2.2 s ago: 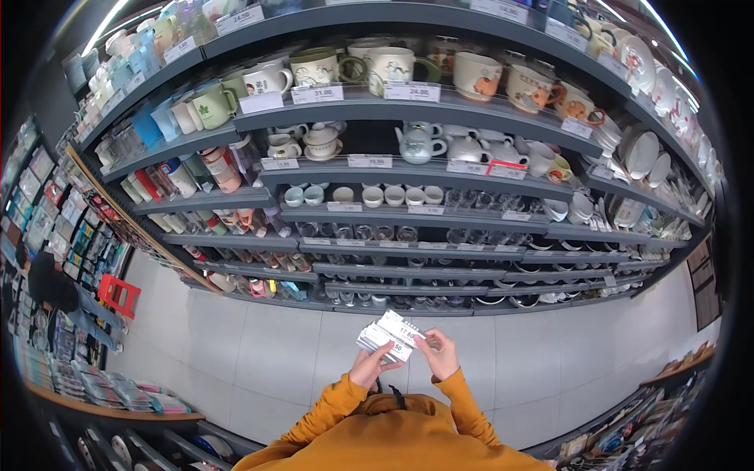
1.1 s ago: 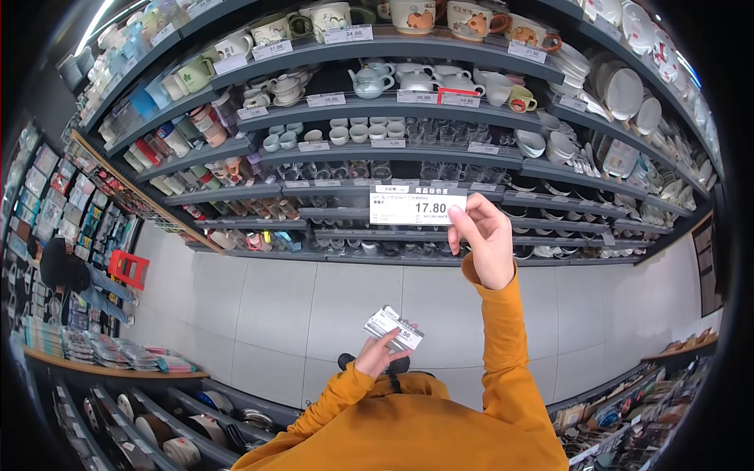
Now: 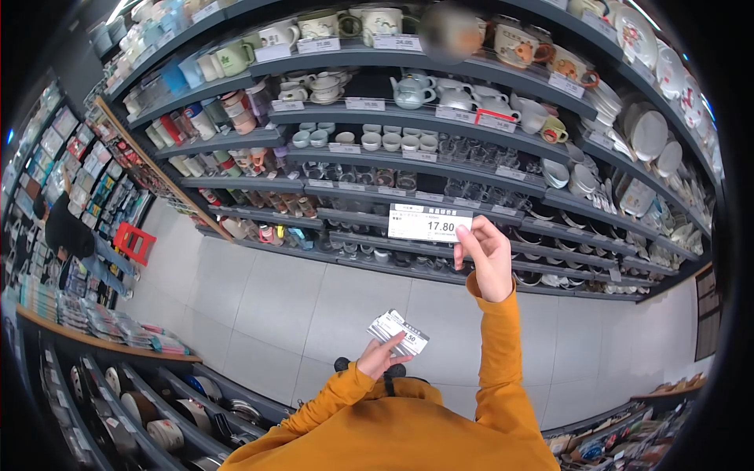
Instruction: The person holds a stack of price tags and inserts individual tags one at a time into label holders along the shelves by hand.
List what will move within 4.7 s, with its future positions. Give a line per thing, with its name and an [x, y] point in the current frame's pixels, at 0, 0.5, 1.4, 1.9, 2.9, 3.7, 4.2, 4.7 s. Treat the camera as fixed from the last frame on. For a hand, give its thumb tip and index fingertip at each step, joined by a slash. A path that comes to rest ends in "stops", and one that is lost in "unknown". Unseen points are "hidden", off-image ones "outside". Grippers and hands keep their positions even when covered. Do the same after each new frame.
stack of white price tags: [398, 333] [324, 326] [204, 279] [212, 219] [225, 202] [224, 206] stops
17.80 price tag: [430, 224] [312, 234] [245, 221] [283, 180] [257, 133] stops
left hand: [402, 335]/[407, 332] [324, 325]/[333, 321] [202, 279]/[209, 278] [211, 217]/[218, 218] [224, 200]/[230, 201] [223, 204]/[228, 205] stops
right hand: [459, 231]/[461, 240] [324, 234]/[327, 240] [241, 221]/[247, 218] [282, 180]/[286, 177] [255, 130]/[258, 128] stops

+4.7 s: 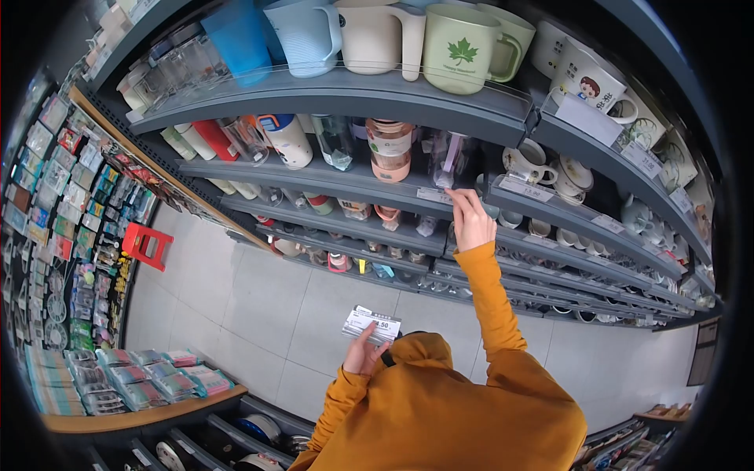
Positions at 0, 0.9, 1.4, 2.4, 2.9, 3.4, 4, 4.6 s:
stack of white price tags: [371, 326] [358, 356] [320, 434] outside [409, 449] [335, 339] [317, 314] [303, 324]
74 price tag: hidden [377, 346] [356, 430] outside [449, 427] [387, 187] [377, 177] [368, 181]
left hand: [372, 326]/[376, 320] [363, 362]/[369, 351] [322, 441]/[334, 428] outside/[402, 466] [409, 453]/[423, 444] [335, 342]/[349, 333] [317, 314]/[331, 310] [302, 324]/[317, 320]
right hand: [457, 203]/[452, 193] [388, 355]/[396, 354] [359, 452]/[364, 442] outside [461, 445]/[464, 433] [405, 198]/[404, 189] [390, 178]/[393, 172] [382, 182]/[385, 177]

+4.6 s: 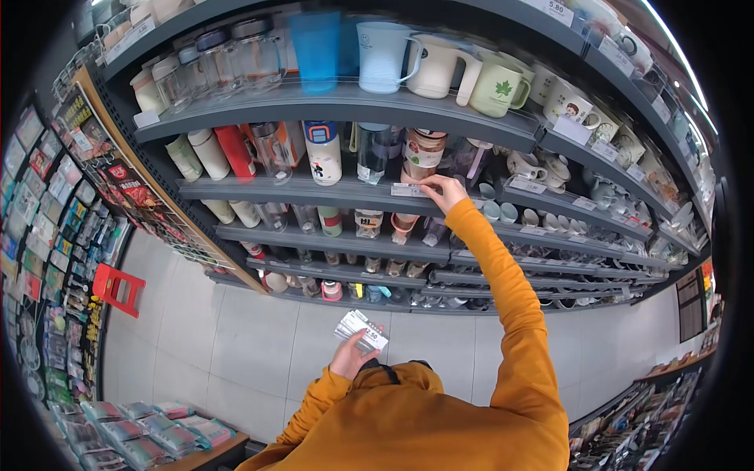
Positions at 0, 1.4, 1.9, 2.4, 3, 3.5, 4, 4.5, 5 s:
stack of white price tags: [360, 331] [333, 334] [339, 330] [362, 302] [437, 354] [498, 413] [492, 440] [460, 431] [301, 364]
74 price tag: [408, 190] [365, 236] [366, 240] stops
42.50 price tag: hidden hidden hidden [381, 299] [452, 341] [516, 401] [511, 426] [478, 421] [302, 272]
left hand: [362, 331]/[373, 325] [334, 332]/[342, 327] [341, 327]/[349, 322] [379, 303]/[378, 297] [454, 350]/[453, 340] [514, 411]/[513, 398] [509, 437]/[506, 423] [476, 432]/[473, 417] [305, 371]/[315, 348]
right hand: [424, 188]/[424, 185] [375, 238]/[376, 235] [374, 244]/[374, 240] [404, 312]/[406, 316] [477, 339]/[479, 343] [533, 403]/[535, 404] [529, 425]/[531, 424] [494, 424]/[499, 410] [339, 283]/[336, 255]

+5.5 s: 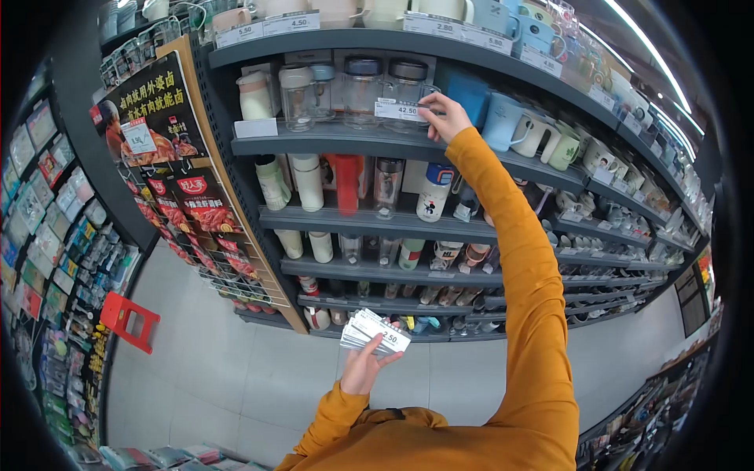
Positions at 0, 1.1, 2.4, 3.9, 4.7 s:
stack of white price tags: [375, 334] [361, 322] [401, 314] [519, 407] [485, 357]
42.50 price tag: [401, 111] [386, 111] [387, 128] stops
2.50 price tag: hidden hidden [416, 311] [553, 205] [474, 124]
left hand: [379, 337]/[383, 321] [363, 323]/[368, 308] [415, 316]/[415, 307] [526, 407]/[525, 394] [489, 356]/[491, 344]
right hand: [421, 111]/[421, 106] [403, 102]/[398, 101] [447, 315]/[447, 314] [571, 213]/[566, 205] [494, 127]/[488, 124]

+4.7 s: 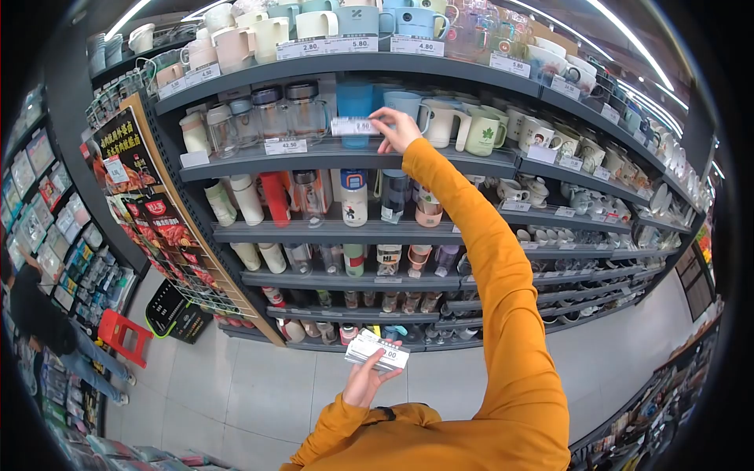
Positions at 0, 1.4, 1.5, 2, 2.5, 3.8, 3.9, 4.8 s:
stack of white price tags: [377, 352] [391, 360] [410, 365] [516, 408] [529, 432] [525, 440] [525, 439] [423, 385]
2.50 price tag: [355, 126] [354, 142] stops
79.00 price tag: hidden hidden [415, 362] [519, 402] [606, 356] [631, 342] [626, 343] [397, 236]
left hand: [379, 351]/[387, 339] [399, 358]/[398, 352] [420, 364]/[417, 359] [524, 409]/[520, 402] [537, 431]/[533, 423] [532, 439]/[529, 431] [532, 439]/[528, 431] [427, 386]/[429, 379]
right hand: [374, 124]/[372, 123] [427, 336]/[427, 347] [443, 367]/[444, 373] [533, 407]/[534, 410] [618, 365]/[615, 359] [643, 353]/[642, 339] [638, 355]/[637, 340] [415, 238]/[414, 235]

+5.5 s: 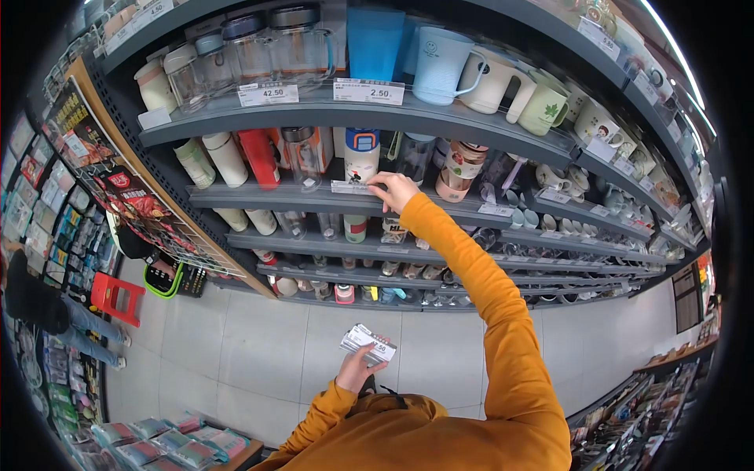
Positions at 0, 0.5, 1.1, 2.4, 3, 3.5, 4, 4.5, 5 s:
stack of white price tags: [369, 344] [369, 339] [447, 371] [501, 440] [493, 438] [485, 437] [447, 427] [307, 357] [236, 312]
47.50 price tag: hidden hidden [462, 367] [615, 393] [613, 392] [600, 389] [562, 378] [278, 260] [163, 95]
left hand: [371, 346]/[379, 338] [373, 339]/[380, 331] [462, 374]/[458, 365] [506, 443]/[508, 431] unknown
right hand: [372, 188]/[370, 183] [381, 195]/[376, 187] [476, 377]/[476, 376] [629, 392]/[624, 392] [626, 391]/[621, 393] [617, 389]/[611, 390] [586, 378]/[581, 379] [310, 279]/[314, 248] [176, 102]/[187, 91]

